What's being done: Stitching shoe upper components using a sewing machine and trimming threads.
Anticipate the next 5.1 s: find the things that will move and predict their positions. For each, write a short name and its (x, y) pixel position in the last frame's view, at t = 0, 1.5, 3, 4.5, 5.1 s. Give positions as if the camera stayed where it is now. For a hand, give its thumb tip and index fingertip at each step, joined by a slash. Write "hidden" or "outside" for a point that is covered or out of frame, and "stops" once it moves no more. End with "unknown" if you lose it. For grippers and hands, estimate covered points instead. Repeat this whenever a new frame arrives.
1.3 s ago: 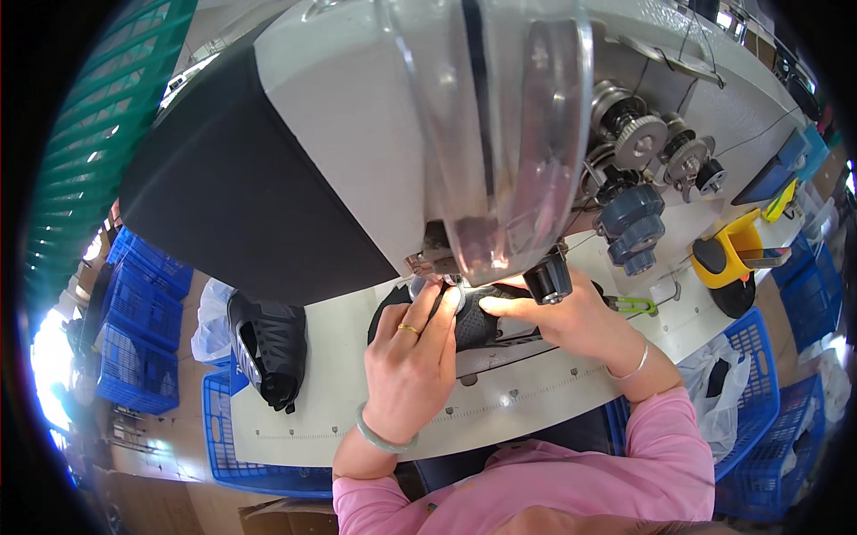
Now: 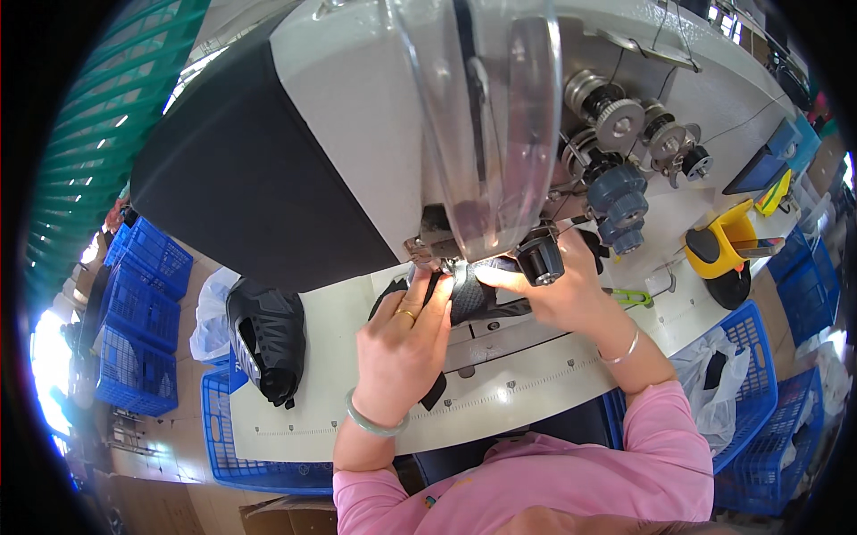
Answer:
black shoe upper: (475, 297) (483, 310) (482, 305) (493, 317) (493, 311)
right hand: (523, 282)/(484, 278) (484, 307)/(486, 276) (502, 307)/(478, 291) (498, 300)/(475, 294) (498, 307)/(481, 285)

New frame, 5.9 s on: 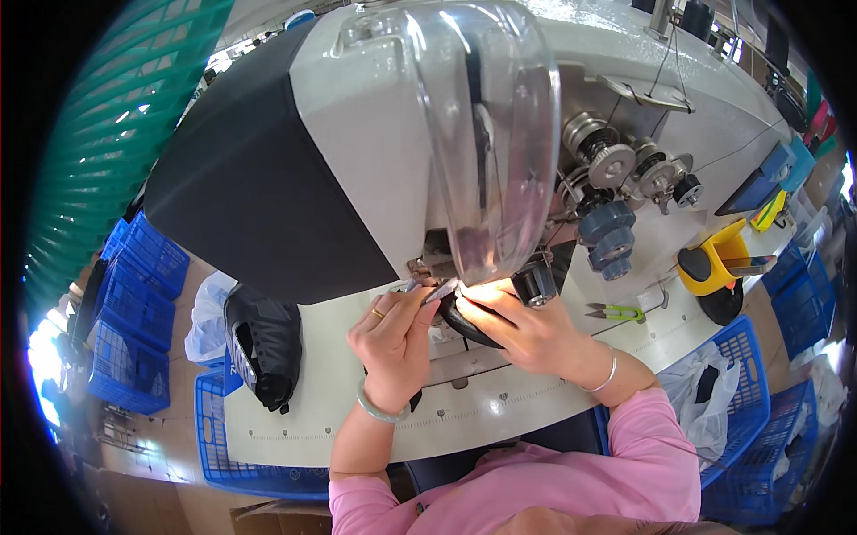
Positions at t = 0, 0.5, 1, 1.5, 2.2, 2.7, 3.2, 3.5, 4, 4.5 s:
black shoe upper: (471, 321) (482, 325) (481, 327) (465, 317) (478, 326) (465, 326) (476, 334) (481, 336) (480, 334) (465, 326)
left hand: (431, 315)/(432, 295) (436, 330)/(450, 307) (433, 327)/(447, 304) (426, 319)/(431, 302) (431, 330)/(445, 306) (431, 309)/(427, 302) (431, 332)/(440, 314) (429, 334)/(442, 312) (428, 328)/(446, 306) (431, 313)/(429, 295)
right hand: (483, 330)/(465, 309) (496, 324)/(469, 299) (487, 336)/(469, 318) (480, 337)/(466, 316) (491, 331)/(464, 316) (458, 338)/(459, 316) (480, 347)/(467, 326) (495, 346)/(476, 326) (490, 348)/(474, 324) (468, 341)/(456, 315)

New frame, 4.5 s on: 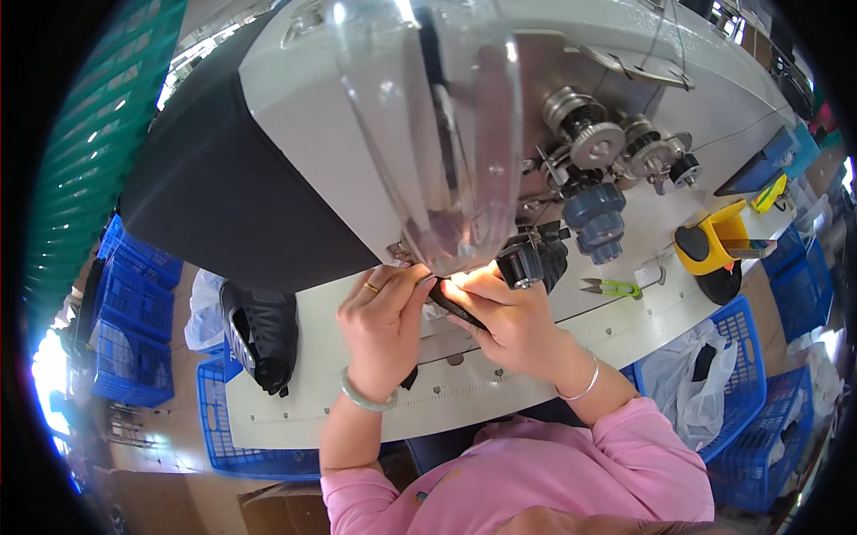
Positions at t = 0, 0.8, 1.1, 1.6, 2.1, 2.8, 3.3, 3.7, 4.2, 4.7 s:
left hand: (423, 293)/(420, 275) (419, 312)/(436, 289) (416, 309)/(438, 281) (420, 309)/(435, 283) (421, 308)/(440, 283) (419, 306)/(441, 279) (424, 300)/(432, 282) (414, 288)/(423, 274) (426, 314)/(440, 291) (428, 306)/(438, 286)
right hand: (461, 320)/(449, 295) (487, 332)/(467, 305) (480, 328)/(465, 309) (479, 330)/(480, 323) (474, 330)/(460, 304) (478, 323)/(467, 303) (463, 322)/(455, 296) (462, 320)/(449, 295) (481, 319)/(464, 298) (474, 320)/(461, 298)

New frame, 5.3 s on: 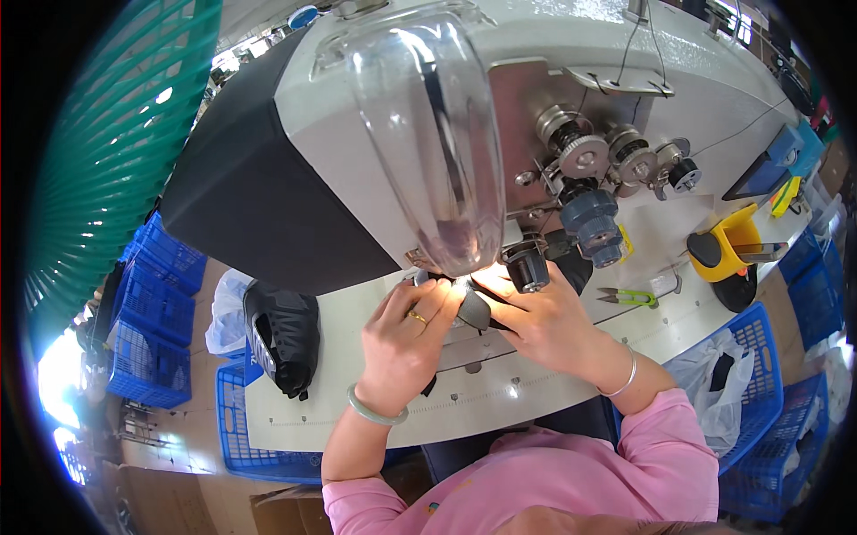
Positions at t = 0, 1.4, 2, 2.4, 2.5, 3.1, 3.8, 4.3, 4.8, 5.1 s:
black shoe upper: (478, 309) (467, 297) (491, 311) (486, 315) (486, 315) (481, 313) (473, 308) (480, 303) (495, 282) (478, 277)
left hand: (441, 318)/(454, 296) (438, 312)/(450, 288) (443, 313)/(451, 294) (440, 308)/(452, 285) (440, 308)/(450, 284) (440, 297)/(447, 283) (437, 293)/(447, 278) (442, 288)/(446, 276) (444, 290)/(439, 274) (415, 250)/(416, 245)
right hand: (503, 324)/(481, 302) (484, 330)/(473, 301) (499, 302)/(483, 271) (493, 302)/(483, 267) (493, 301)/(483, 266) (488, 302)/(480, 266) (479, 289)/(490, 277) (484, 278)/(501, 279) (480, 254)/(481, 233) (487, 284)/(490, 258)

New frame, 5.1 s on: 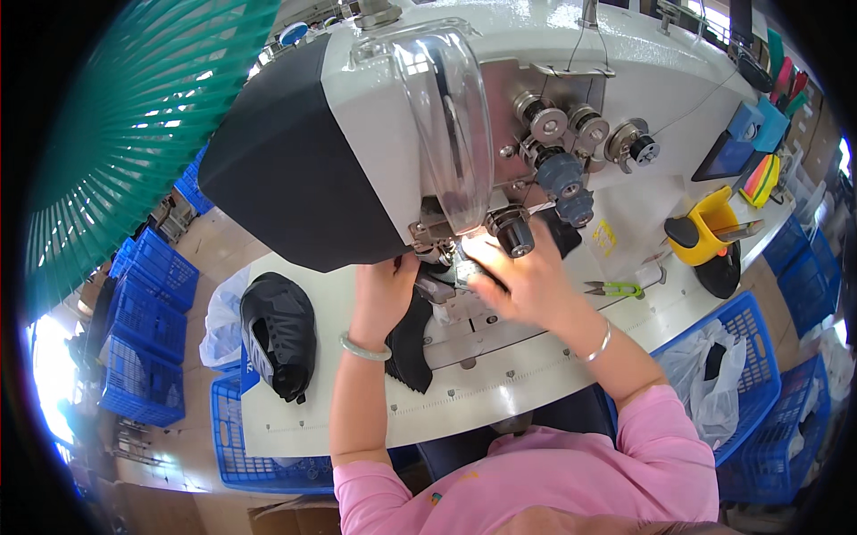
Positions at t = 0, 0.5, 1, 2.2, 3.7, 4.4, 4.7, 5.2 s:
black shoe upper: (471, 272) (462, 268) (456, 264) (463, 389) (304, 370) (290, 334) stops
black shoe upper: hidden hidden hidden hidden hidden (717, 266) (723, 270) (739, 281)
left hand: (411, 249)/(412, 244) (416, 253)/(409, 261) (406, 244)/(401, 243) (435, 330)/(430, 354) (273, 321)/(249, 321) (420, 322)/(409, 296) stops
right hand: (481, 277)/(483, 252) (492, 273)/(475, 253) (491, 263)/(479, 252) (452, 335)/(459, 348) (492, 390)/(467, 382) (639, 311)/(641, 312) (746, 254)/(754, 252) (760, 279)/(769, 269)

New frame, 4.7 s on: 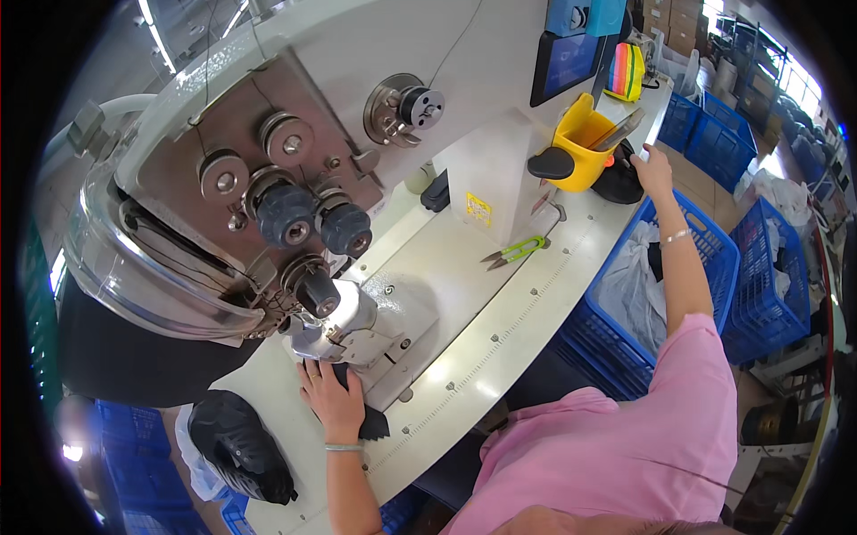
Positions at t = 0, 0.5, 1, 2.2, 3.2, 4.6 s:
black shoe upper: (620, 175) (642, 178) (467, 318) (370, 341) (361, 344) (351, 334)
curved black fabric piece: (364, 408) (364, 408) (320, 379) (297, 373) stops
left hand: (349, 373)/(324, 355) (348, 374)/(320, 356) (318, 377)/(292, 353) (353, 378)/(337, 353) (346, 363)/(336, 340) (341, 355)/(330, 331)
right hand: (637, 149)/(645, 143) (664, 164)/(669, 151) (514, 278)/(482, 281) (405, 336)/(372, 331) (418, 316)/(367, 325) (402, 295)/(366, 306)

